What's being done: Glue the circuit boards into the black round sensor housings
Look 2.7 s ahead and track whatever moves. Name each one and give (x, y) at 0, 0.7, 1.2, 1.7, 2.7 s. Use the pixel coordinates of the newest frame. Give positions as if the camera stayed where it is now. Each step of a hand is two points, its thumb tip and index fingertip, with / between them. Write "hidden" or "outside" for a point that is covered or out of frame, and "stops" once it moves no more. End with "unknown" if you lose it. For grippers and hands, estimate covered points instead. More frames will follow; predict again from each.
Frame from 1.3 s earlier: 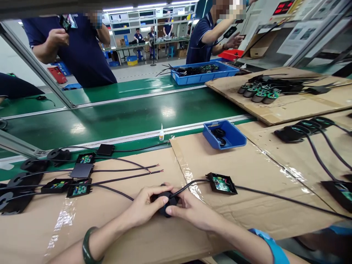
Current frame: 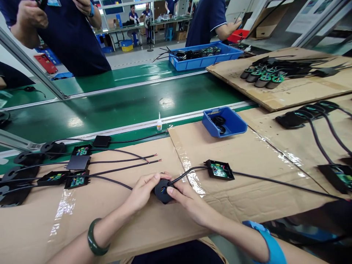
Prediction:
black round sensor housing with cable and circuit box: (163, 191) (164, 189) (165, 191) (165, 198) (166, 191)
left hand: (163, 173)/(171, 178) (165, 188)/(168, 178) (167, 185)/(172, 184) (172, 194)/(177, 183) (172, 180)/(175, 182)
right hand: (166, 187)/(156, 177) (161, 197)/(157, 180) (163, 195)/(157, 179) unknown

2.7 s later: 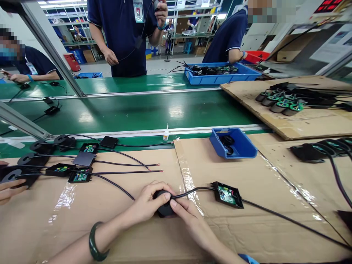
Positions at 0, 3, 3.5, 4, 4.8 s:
black round sensor housing with cable and circuit box: (163, 203) hidden hidden hidden (18, 227)
black round sensor housing with cable and circuit box: (306, 153) (306, 153) (346, 140) (343, 154) (174, 207)
right hand: (169, 200)/(158, 200) (127, 192)/(126, 183) (321, 135)/(336, 132) (333, 155)/(341, 149) unknown

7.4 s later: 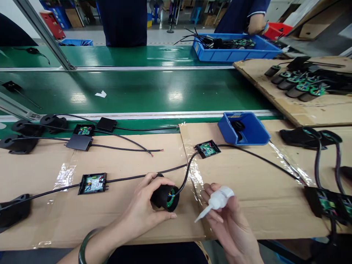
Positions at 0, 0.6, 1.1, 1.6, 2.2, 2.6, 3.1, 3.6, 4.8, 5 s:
black round sensor housing with cable and circuit box: (165, 197) (168, 197) (169, 197) (170, 197) (170, 197) (170, 197) (169, 197) (170, 197) (179, 202) (180, 203)
small white glue bottle: (219, 200) (223, 208) (216, 220) (218, 222) (216, 219) (218, 226) (219, 224) (236, 207) (218, 223) (215, 223)
left hand: (173, 214)/(173, 187) (176, 216)/(177, 189) (176, 212)/(179, 188) (176, 211)/(180, 189) (175, 210)/(180, 189) (175, 210)/(180, 188) (175, 208)/(180, 189) (187, 221)/(172, 188) (194, 232)/(178, 193) (193, 232)/(178, 194)
right hand: (231, 194)/(212, 189) (215, 208)/(214, 198) (204, 219)/(202, 205) (205, 223)/(204, 207) (203, 218)/(202, 202) (205, 225)/(203, 211) (203, 221)/(203, 205) (245, 209)/(229, 195) (211, 223)/(208, 210) (206, 219)/(204, 210)

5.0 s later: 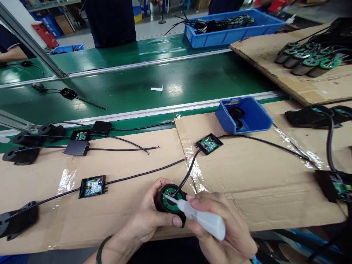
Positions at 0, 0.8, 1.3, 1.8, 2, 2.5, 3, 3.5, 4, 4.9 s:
black round sensor housing with cable and circuit box: (172, 201) (163, 190) (160, 183) (160, 182) (161, 183) (163, 181) (163, 181) (163, 181) (165, 179) (167, 178)
small white glue bottle: (203, 219) (227, 149) (159, 112) stops
black round plastic cap: hidden hidden hidden hidden hidden hidden (250, 99) (168, 183) (162, 179) (167, 181)
left hand: (186, 229)/(173, 190) (180, 208)/(172, 178) (176, 198)/(166, 173) (167, 196)/(167, 172) (168, 195)/(167, 173) (161, 190)/(157, 165) (147, 179)/(152, 166) (160, 202)/(177, 187) (157, 190)/(166, 181) (157, 195)/(171, 184)
right hand: (194, 216)/(192, 207) (215, 153)/(223, 142) (156, 111)/(157, 108) (166, 155)/(172, 161) (176, 173)/(183, 176) (228, 114)/(227, 118) (246, 104)/(245, 107) (168, 176)/(164, 179) (181, 175)/(179, 174) (184, 173)/(180, 176)

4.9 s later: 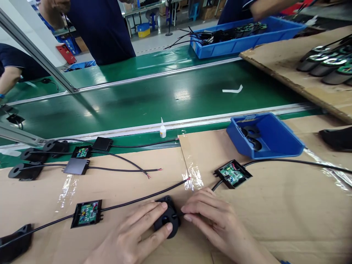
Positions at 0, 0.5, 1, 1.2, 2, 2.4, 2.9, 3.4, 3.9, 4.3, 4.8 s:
black round sensor housing with cable and circuit box: (167, 217) (166, 215) (166, 215) (167, 215) (168, 216) (162, 219) (169, 240) (169, 241) (166, 248) (164, 242) (162, 238)
black round plastic cap: (167, 221) (166, 220) (166, 219) (166, 219) (168, 219) (161, 221) (168, 242) (169, 242) (166, 247) (165, 239) (165, 238)
left hand: (153, 240)/(171, 226) (153, 234)/(170, 225) (156, 230)/(170, 225) (167, 237)/(170, 225) (165, 219)/(172, 215) (161, 228)/(169, 227) (168, 225)/(173, 200) (170, 224)/(177, 220) (167, 224)/(174, 220) (174, 263)/(178, 218) (169, 251)/(170, 216)
right hand: (188, 211)/(183, 215) (188, 211)/(182, 215) (189, 210)/(181, 214) (191, 212)/(183, 213) (177, 210)/(163, 200) (169, 225)/(163, 199) (174, 240)/(162, 210) (169, 235)/(158, 214) outside/(152, 222) (163, 252)/(160, 217) (164, 248)/(162, 219)

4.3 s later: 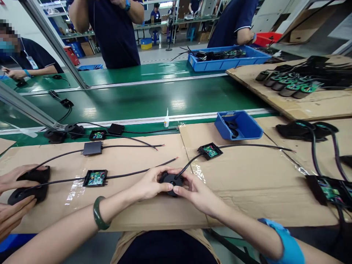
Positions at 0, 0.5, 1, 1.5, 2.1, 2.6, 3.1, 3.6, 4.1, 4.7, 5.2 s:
left hand: (179, 190)/(181, 172) (177, 181)/(175, 172) (176, 179)/(175, 167) (176, 193)/(177, 174) (172, 174)/(172, 172) (173, 174)/(171, 176) (173, 171)/(170, 177) (174, 173)/(171, 176) (174, 175)/(170, 176) (174, 176)/(171, 175) (173, 175)/(169, 178)
right hand: (171, 188)/(167, 173) (172, 186)/(169, 175) (173, 182)/(172, 172) (171, 186)/(172, 175) (172, 180)/(172, 171) (170, 180)/(173, 178) (171, 185)/(172, 174) (167, 185)/(174, 177) (166, 186)/(173, 179) (171, 182)/(173, 179) (168, 186)/(170, 178)

